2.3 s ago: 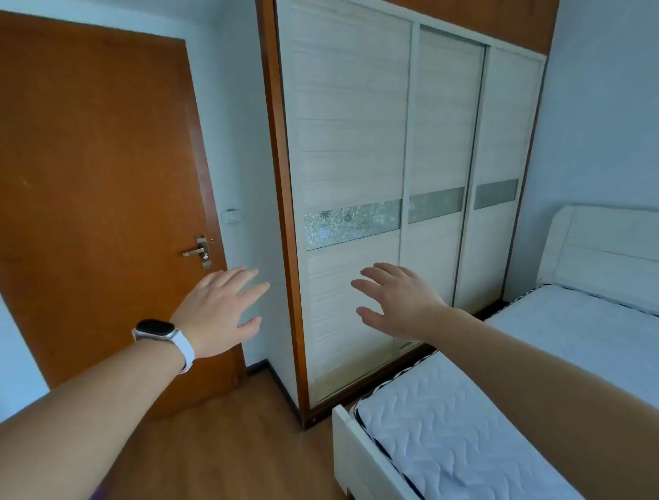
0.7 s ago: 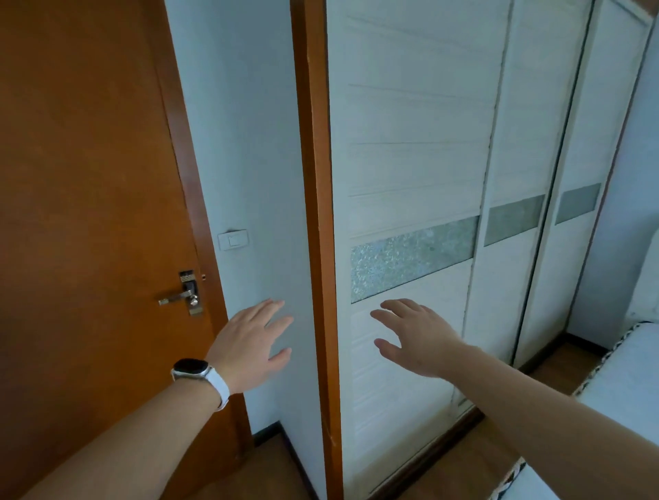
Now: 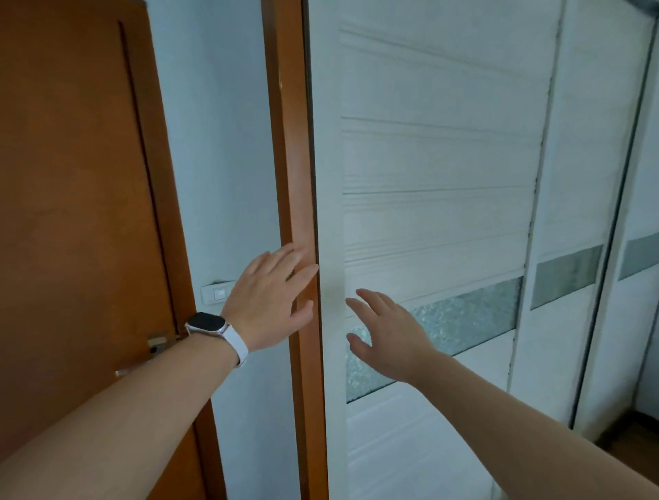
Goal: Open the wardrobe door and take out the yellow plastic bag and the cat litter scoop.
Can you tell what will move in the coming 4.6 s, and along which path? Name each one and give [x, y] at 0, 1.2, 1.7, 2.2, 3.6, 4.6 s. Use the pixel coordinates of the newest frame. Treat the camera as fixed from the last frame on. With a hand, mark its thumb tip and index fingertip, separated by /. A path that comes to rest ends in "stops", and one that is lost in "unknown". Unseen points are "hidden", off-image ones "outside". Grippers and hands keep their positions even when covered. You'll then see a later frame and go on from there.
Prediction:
white sliding wardrobe door: [438, 283] [444, 276] [465, 266] [492, 270] [555, 254] [488, 440]
left hand: [309, 301]/[312, 267] [331, 271]/[342, 235] [373, 269]/[386, 225] [411, 265]/[422, 224] [506, 245]/[513, 214] [469, 261]/[473, 247]
right hand: [349, 332]/[348, 296] [332, 292]/[342, 256] [366, 285]/[381, 254] [407, 275]/[419, 248] [501, 254]/[514, 230] [501, 261]/[501, 246]

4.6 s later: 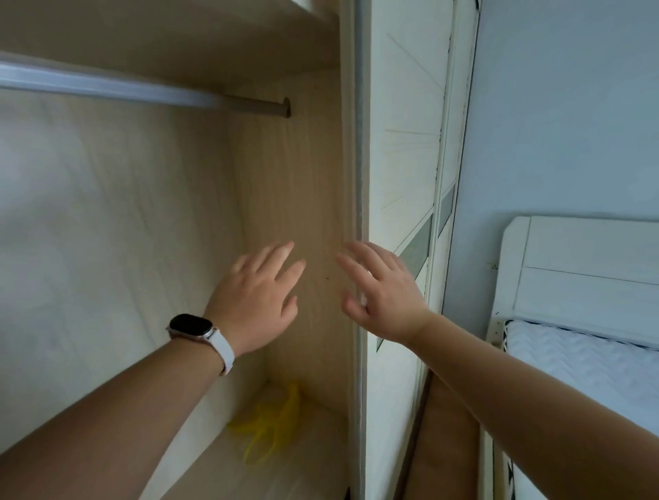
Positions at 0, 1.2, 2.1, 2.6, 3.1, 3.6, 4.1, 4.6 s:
yellow plastic bag: [272, 423] [272, 423] [272, 423] [279, 428] [258, 467] outside outside outside
left hand: [290, 297]/[294, 264] outside outside outside outside outside outside outside
right hand: [345, 288]/[341, 256] [239, 450]/[241, 439] [271, 459]/[262, 430] [278, 457]/[276, 452] [264, 493]/[265, 491] outside outside outside

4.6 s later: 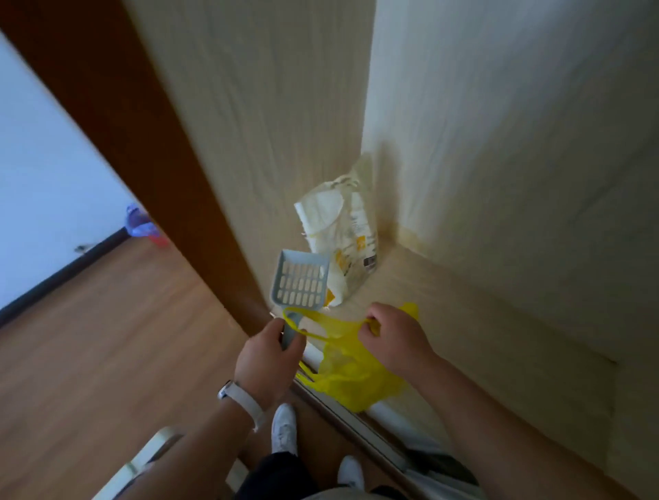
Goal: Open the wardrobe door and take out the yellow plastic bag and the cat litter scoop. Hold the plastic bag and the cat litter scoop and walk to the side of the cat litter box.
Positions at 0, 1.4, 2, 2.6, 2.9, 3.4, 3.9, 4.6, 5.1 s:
light blue cat litter scoop: [300, 289] outside outside outside outside outside outside hidden hidden
yellow plastic bag: [350, 363] [9, 363] outside outside outside outside outside hidden hidden
left hand: [300, 330]/[287, 344] outside outside outside outside outside outside unknown
right hand: [365, 326]/[374, 329] outside outside outside outside outside outside unknown

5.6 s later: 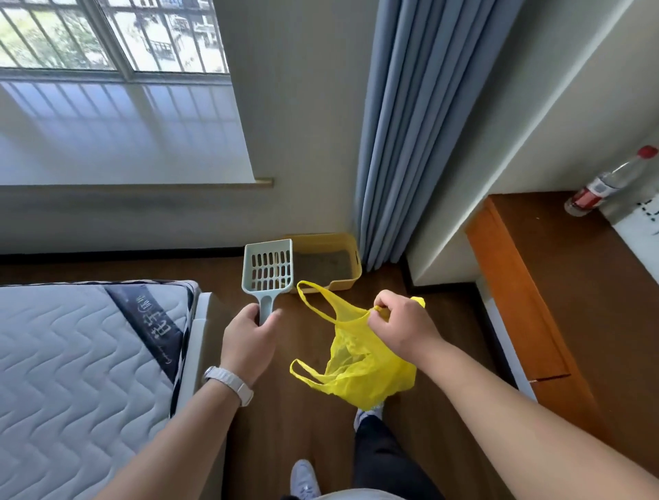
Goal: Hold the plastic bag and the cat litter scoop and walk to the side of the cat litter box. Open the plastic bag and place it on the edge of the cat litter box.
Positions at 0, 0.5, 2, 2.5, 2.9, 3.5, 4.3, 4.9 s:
light blue cat litter scoop: [268, 276] [303, 204] [301, 264] [310, 262] [317, 261] [317, 261] [316, 264] [312, 258]
yellow plastic bag: [362, 359] [379, 252] [314, 295] [317, 289] [317, 289] [317, 300] [313, 287] [313, 282]
left hand: [279, 309]/[273, 324] [313, 227]/[306, 242] [305, 275]/[301, 282] [314, 275]/[310, 280] [321, 282]/[318, 281] [302, 299]/[294, 295] [310, 277]/[311, 277] [312, 265]/[312, 264]
right hand: [372, 311]/[379, 315] [383, 232]/[388, 235] [318, 286]/[318, 285] [308, 271]/[313, 280] [314, 271]/[313, 275] [322, 271]/[324, 274] [322, 274]/[327, 277] [314, 273]/[319, 274]

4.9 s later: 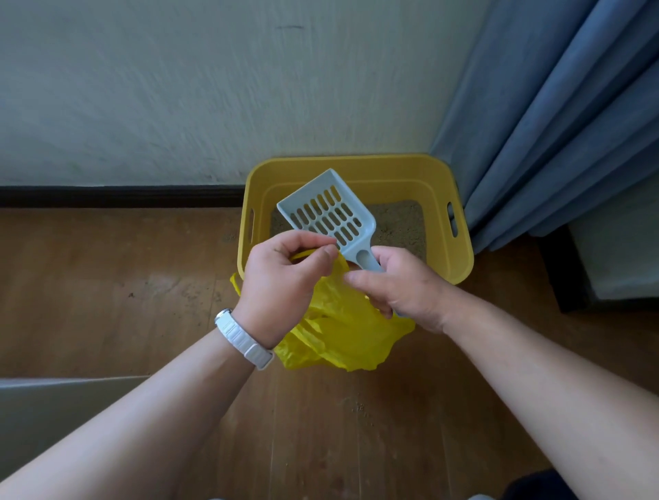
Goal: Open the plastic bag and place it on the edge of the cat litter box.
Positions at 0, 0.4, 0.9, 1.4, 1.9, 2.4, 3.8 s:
light blue cat litter scoop: [334, 221] [355, 200] [359, 201] [444, 171] [543, 153] [480, 149] [382, 274]
yellow plastic bag: [335, 322] [343, 307] [384, 318] [430, 305] [433, 296] [385, 294] [359, 348]
left hand: [334, 246]/[336, 243] [303, 239]/[323, 255] [355, 290]/[335, 273] [357, 363]/[369, 327] [325, 327]/[310, 327] [299, 301]/[294, 297] [297, 318]/[291, 307]
right hand: [341, 277]/[358, 280] [367, 257]/[381, 262] [372, 263]/[395, 265] [439, 230]/[469, 237] [514, 205]/[532, 214] [467, 200]/[481, 217] [422, 300]/[433, 301]

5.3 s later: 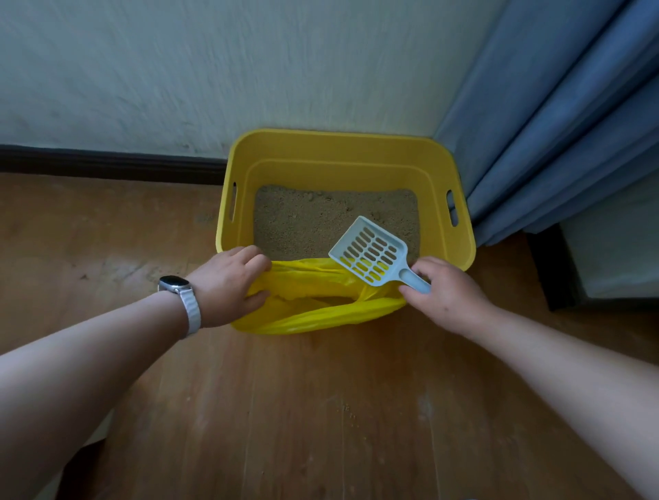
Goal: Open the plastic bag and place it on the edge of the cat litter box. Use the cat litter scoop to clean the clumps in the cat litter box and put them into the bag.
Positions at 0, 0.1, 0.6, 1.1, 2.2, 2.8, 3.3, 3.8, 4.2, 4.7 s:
light blue cat litter scoop: [377, 257] [375, 250] [405, 215] [419, 257] [387, 215] [334, 205] [299, 201] [291, 199] [287, 207] [376, 201]
yellow plastic bag: [314, 299] [313, 298] [320, 296] [326, 295] [326, 292] [329, 288] [328, 287] [327, 288] [330, 290] [328, 294]
left hand: [266, 296]/[263, 270] [265, 280]/[255, 271] [263, 274]/[252, 279] [267, 273]/[251, 276] [268, 271]/[250, 275] [269, 273]/[252, 277] stops
right hand: [400, 285]/[414, 287] [398, 278]/[412, 282] [430, 223]/[439, 225] [432, 245]/[450, 246] [401, 207]/[412, 213] [347, 202]/[357, 207] [311, 200]/[322, 204] [307, 199]/[317, 203] [312, 211]/[319, 215] [401, 212]/[406, 218]

